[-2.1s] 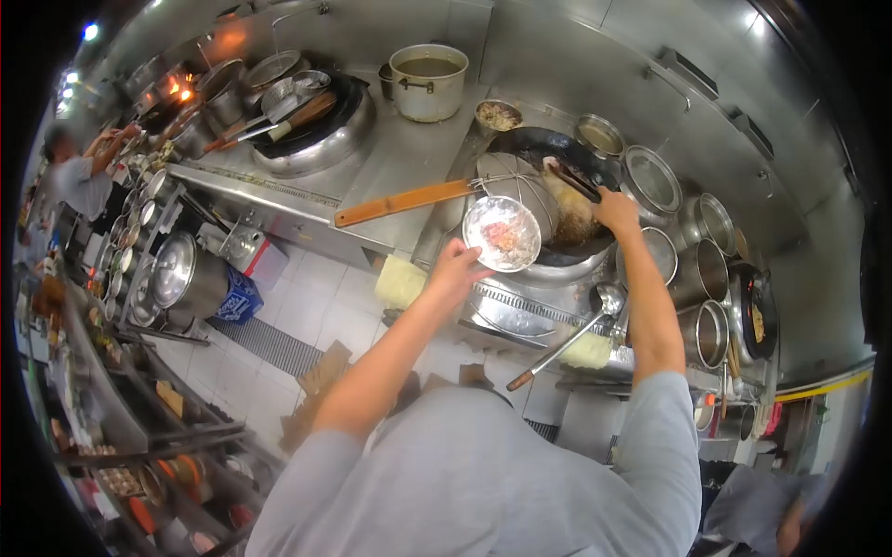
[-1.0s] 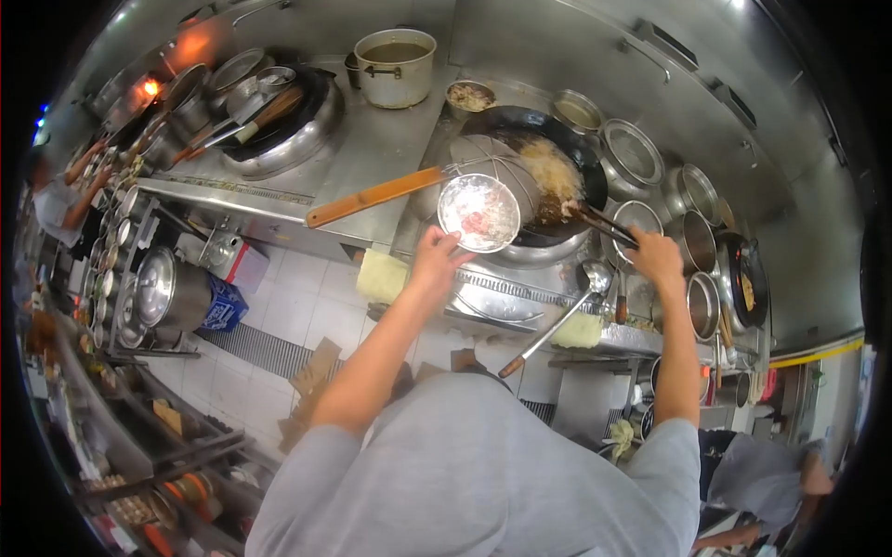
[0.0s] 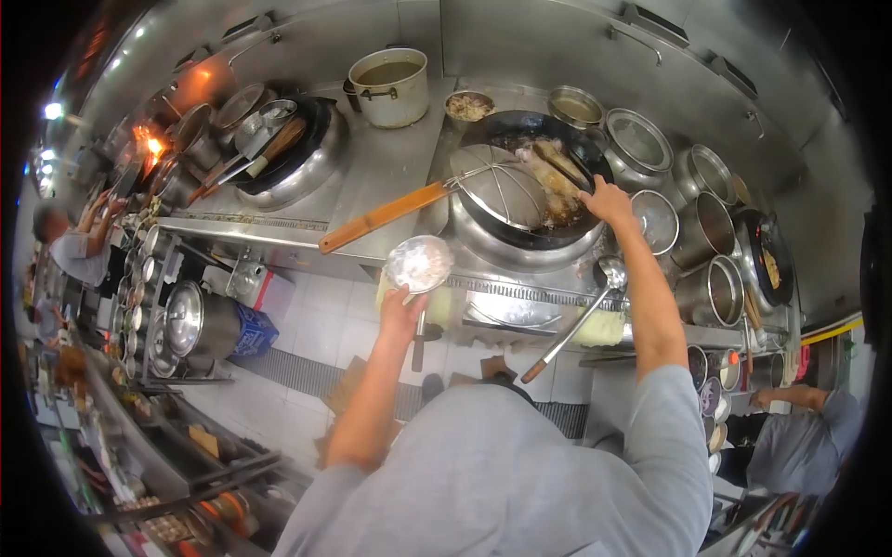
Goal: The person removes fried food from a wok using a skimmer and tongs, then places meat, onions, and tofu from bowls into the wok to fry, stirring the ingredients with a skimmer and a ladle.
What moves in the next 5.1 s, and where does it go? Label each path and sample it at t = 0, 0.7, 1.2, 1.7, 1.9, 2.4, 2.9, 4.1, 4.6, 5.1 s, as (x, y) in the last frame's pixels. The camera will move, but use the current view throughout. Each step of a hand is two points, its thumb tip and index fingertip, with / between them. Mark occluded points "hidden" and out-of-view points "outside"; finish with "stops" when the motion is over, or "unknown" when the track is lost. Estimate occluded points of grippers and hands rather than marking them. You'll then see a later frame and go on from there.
flour-dusted steel bowl: (418, 265) (375, 247) stops
black-handled metal tongs: (566, 170) (606, 428) (573, 489) (535, 447) (456, 412) (278, 320) (218, 193) (229, 111) (227, 106) (235, 105)
left hand: (409, 281)/(409, 278) (513, 400)/(515, 401) (571, 345)/(568, 341) (444, 426)/(445, 426) (330, 424)/(329, 419) (277, 435)/(278, 429) (232, 366)/(234, 363) (171, 267)/(172, 264) (166, 256)/(167, 252) (166, 242)/(168, 238)
right hand: (583, 190)/(598, 175) (585, 456)/(583, 463) (554, 510)/(567, 506) (541, 470)/(545, 464) (475, 437)/(483, 422) (289, 349)/(300, 324) (226, 215)/(240, 194) (225, 113)/(233, 106) (235, 102)/(239, 101) (243, 104)/(245, 96)

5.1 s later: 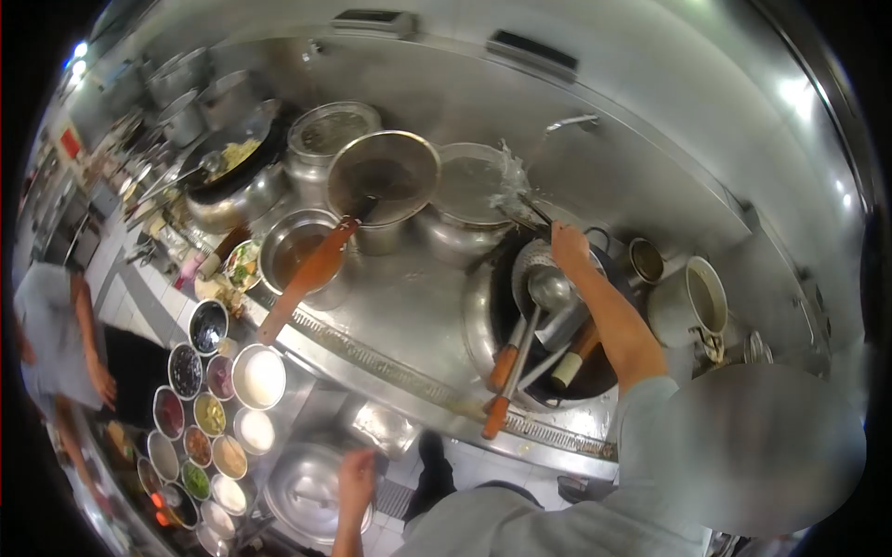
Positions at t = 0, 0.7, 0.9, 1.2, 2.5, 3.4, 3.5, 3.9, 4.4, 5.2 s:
black-handled metal tongs: (530, 216) (612, 541) outside outside outside outside outside hidden hidden hidden
left hand: (369, 459)/(372, 452) (600, 519)/(605, 512) outside outside outside outside outside outside outside outside
right hand: (561, 236)/(562, 221) outside outside outside outside outside outside outside outside (685, 518)/(681, 516)

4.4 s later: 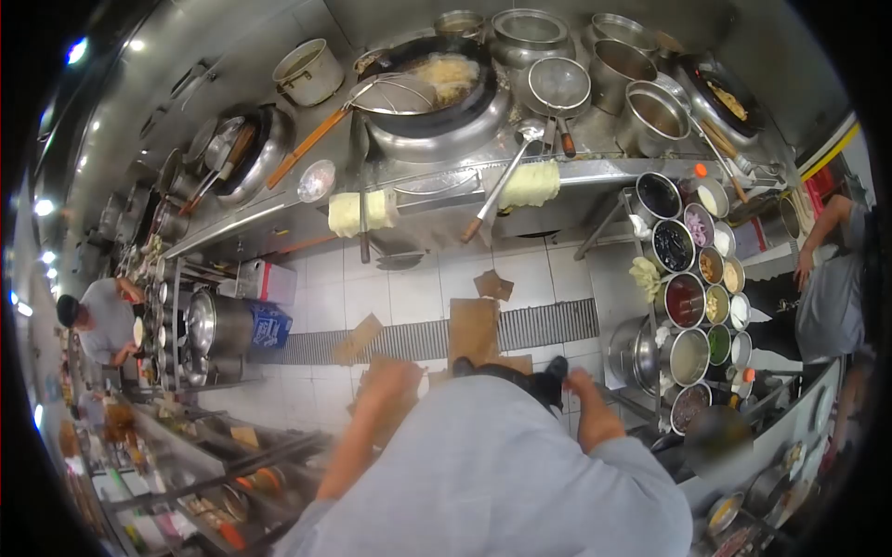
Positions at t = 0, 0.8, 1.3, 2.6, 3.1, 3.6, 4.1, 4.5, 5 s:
large mesh skimmer with wooden handle: (346, 109) (346, 109) (345, 109) (364, 101) (394, 106) (403, 85) (543, 25) (688, 23) (703, 15)
long steel ladle: (502, 181) (505, 174) (470, 131) (368, 103) (388, 91) (550, 117) (636, 133) (667, 103) (671, 116)
batch of golden fried pieces: hidden hidden hidden (366, 87) (396, 83) (421, 51) (557, 16) (693, 24) (727, 98)
left hand: (412, 376)/(415, 363) (344, 300)/(344, 290) (292, 154)/(292, 128) (326, 121)/(335, 119) (351, 118)/(359, 122) (376, 110)/(387, 110) (544, 18)/(554, 27) (704, 41)/(703, 40) (713, 43)/(708, 27)
right hand: (563, 381)/(564, 379) (492, 216)/(487, 218) (473, 194)/(478, 195) (396, 134)/(404, 137) (416, 152)/(431, 134) (540, 207)/(561, 197) (621, 227)/(627, 214) (650, 185)/(652, 181) (647, 184)/(649, 177)

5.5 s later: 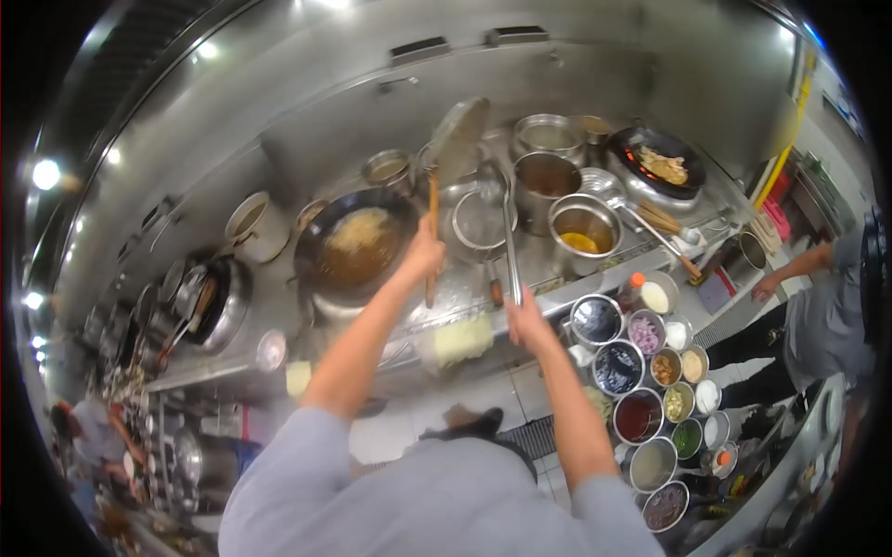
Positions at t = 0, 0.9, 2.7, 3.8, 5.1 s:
large mesh skimmer with wooden handle: (433, 174) (292, 242) hidden (278, 295) (318, 284)
long steel ladle: (509, 244) (379, 254) hidden (440, 346) (440, 346)
small shiny steel bowl: hidden hidden hidden outside (357, 215)
sliced red onion: hidden hidden outside outside (294, 259)
left hand: (436, 243)/(431, 215) (285, 291)/(283, 267) (338, 407)/(331, 377) (251, 342)/(251, 319) (286, 313)/(295, 310)
right hand: (507, 298)/(510, 289) (374, 292)/(383, 278) outside outside (360, 218)/(354, 199)

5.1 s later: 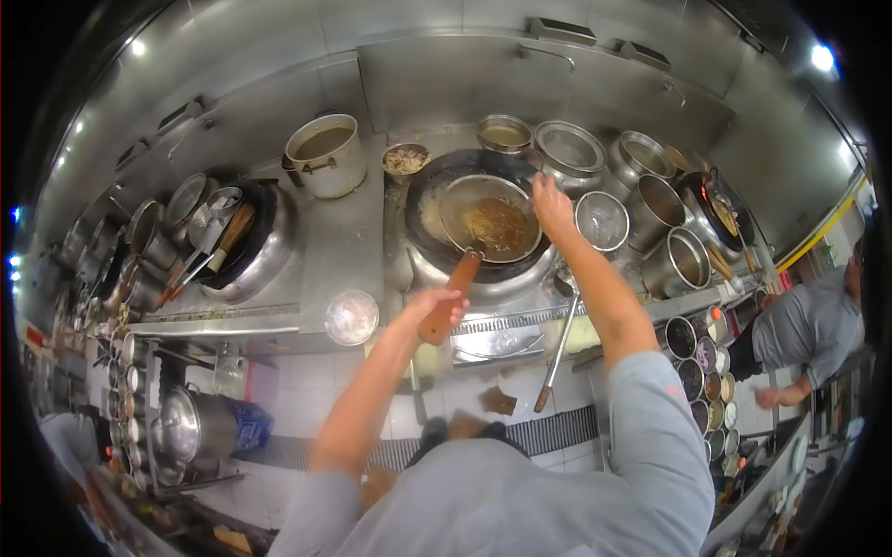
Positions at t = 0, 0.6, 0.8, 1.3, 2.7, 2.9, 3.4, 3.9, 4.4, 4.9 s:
flour-dusted steel bowl: (351, 317) (351, 317) (351, 317) (351, 317) (351, 317) (351, 317) (351, 317) (351, 317) (340, 299) (506, 502)
large mesh skimmer with wooden handle: (472, 253) (469, 248) (473, 252) (474, 257) (474, 257) (476, 250) (481, 249) (490, 251) stops
small shiny steel bowl: (538, 188) (587, 260) (600, 344) (624, 515) (557, 544) (582, 501) (595, 460) (582, 444) (606, 426) (605, 546)
sliced red onion: (493, 223) (482, 217) (492, 226) hidden (504, 245) (488, 226) (490, 213) stops
left hand: (456, 289)/(461, 284) (440, 288)/(459, 288) (426, 313)/(442, 315) (506, 460)/(512, 444) (411, 340)/(431, 340) (460, 273)/(473, 280) (467, 302)/(470, 286) (413, 360)/(420, 358) (359, 329)/(348, 320) unknown
right hand: (548, 194)/(547, 171) (603, 277)/(606, 263) (618, 360)/(623, 351) (622, 534)/(629, 531) (558, 547)/(559, 540) (583, 511)/(583, 505) (595, 474)/(596, 467) (588, 458)/(585, 454) (608, 438)/(611, 431) unknown

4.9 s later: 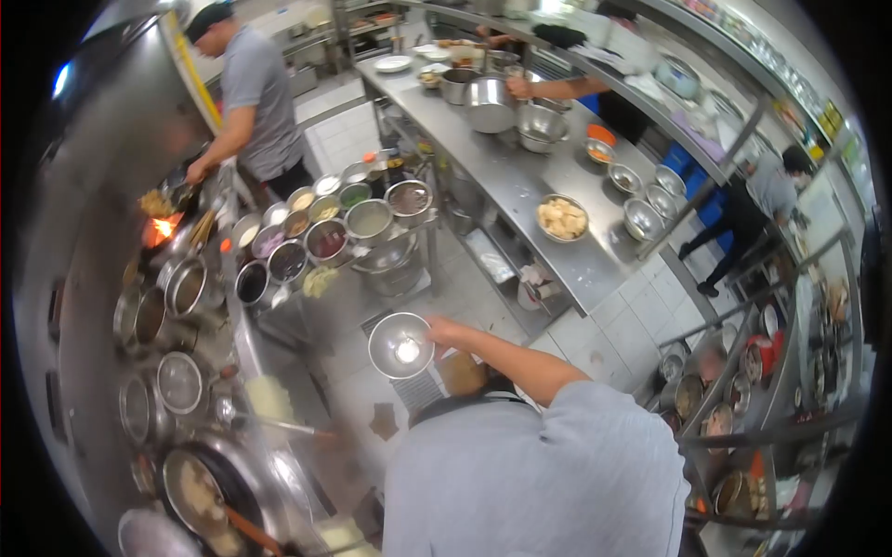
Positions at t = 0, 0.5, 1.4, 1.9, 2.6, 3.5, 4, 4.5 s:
flour-dusted steel bowl: (408, 478) (528, 213) (605, 185) (605, 185) hidden hidden hidden hidden
large mesh skimmer with wooden handle: (227, 512) (227, 512) (227, 512) (227, 512) (223, 513) (211, 519) (219, 531) (227, 542)
small shiny steel bowl: (457, 319) (590, 271) (630, 276) (506, 222) (312, 395) (174, 437) (122, 499) (154, 505)
sliced red onion: (199, 499) (199, 499) (199, 499) (199, 499) (198, 495) (188, 497) (178, 487) (171, 479)

